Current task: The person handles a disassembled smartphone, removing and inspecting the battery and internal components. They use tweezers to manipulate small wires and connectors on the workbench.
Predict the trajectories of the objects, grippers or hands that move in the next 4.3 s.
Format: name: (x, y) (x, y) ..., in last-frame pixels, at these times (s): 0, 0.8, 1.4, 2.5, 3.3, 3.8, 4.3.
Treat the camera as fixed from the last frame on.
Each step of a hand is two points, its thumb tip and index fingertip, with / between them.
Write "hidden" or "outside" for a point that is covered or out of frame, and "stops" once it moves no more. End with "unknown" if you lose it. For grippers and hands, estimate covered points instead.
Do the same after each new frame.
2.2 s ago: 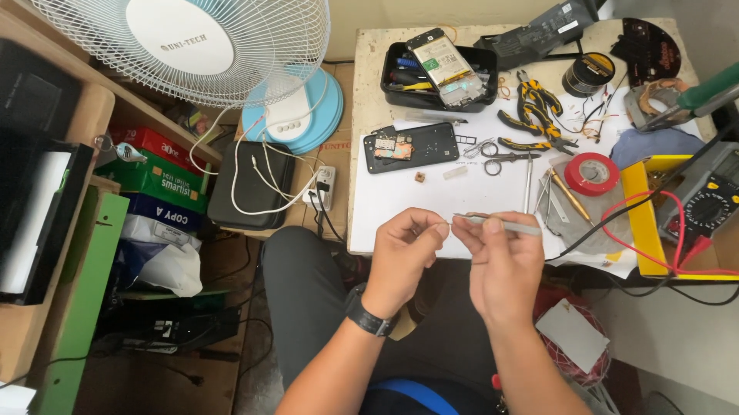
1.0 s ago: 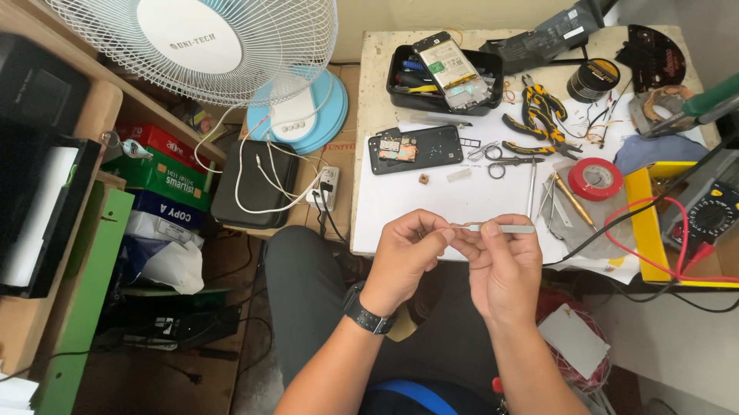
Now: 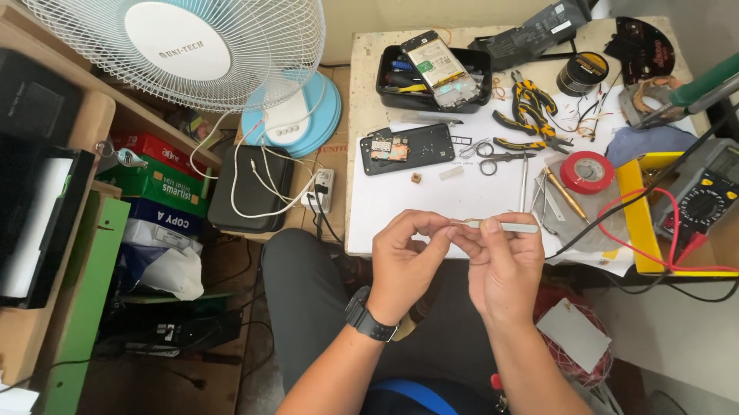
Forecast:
tiny thin wire piece: hidden hidden (454, 223) (456, 254) (453, 254) (451, 255) (455, 249)
left hand: (451, 228)/(448, 222) (442, 230)/(441, 228) (449, 227)/(449, 225) (447, 261)/(453, 261) (446, 265)/(451, 265) (445, 267)/(449, 264) (449, 258)/(453, 250)
right hand: (494, 221)/(502, 220) (498, 221)/(506, 220) (486, 223)/(494, 223) (464, 245)/(452, 239) (464, 246)/(454, 251) (461, 248)/(453, 252) (465, 244)/(457, 245)

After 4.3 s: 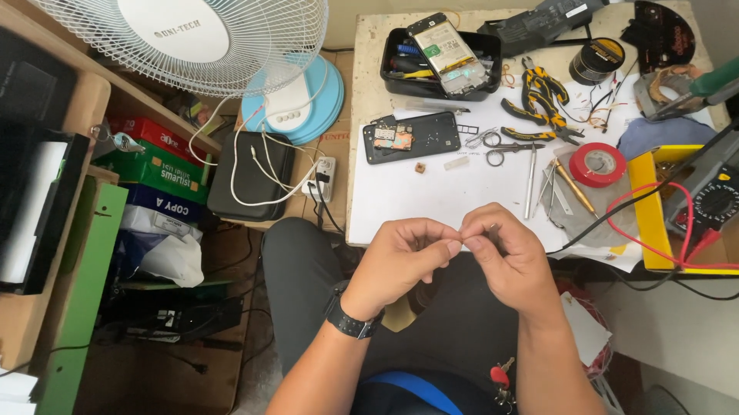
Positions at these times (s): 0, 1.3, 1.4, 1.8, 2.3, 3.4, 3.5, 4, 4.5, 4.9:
tiny thin wire piece: (462, 241) hidden hidden (448, 223) (449, 223) hidden hidden (448, 227) stops
left hand: (455, 250)/(460, 242) (436, 227)/(438, 222) (438, 227)/(440, 221) (442, 227)/(446, 223) (443, 227)/(447, 223) (435, 222)/(441, 222) (436, 223)/(442, 223) (439, 228)/(445, 228) (440, 232)/(446, 232) (437, 227)/(441, 228)
right hand: (473, 235)/(465, 237) (475, 229)/(470, 215) (468, 232)/(460, 221) (463, 232)/(458, 224) (462, 231)/(456, 225) (480, 223)/(476, 212) (466, 230)/(464, 214) (459, 229)/(457, 220) (483, 221)/(483, 216) (463, 232)/(460, 219)

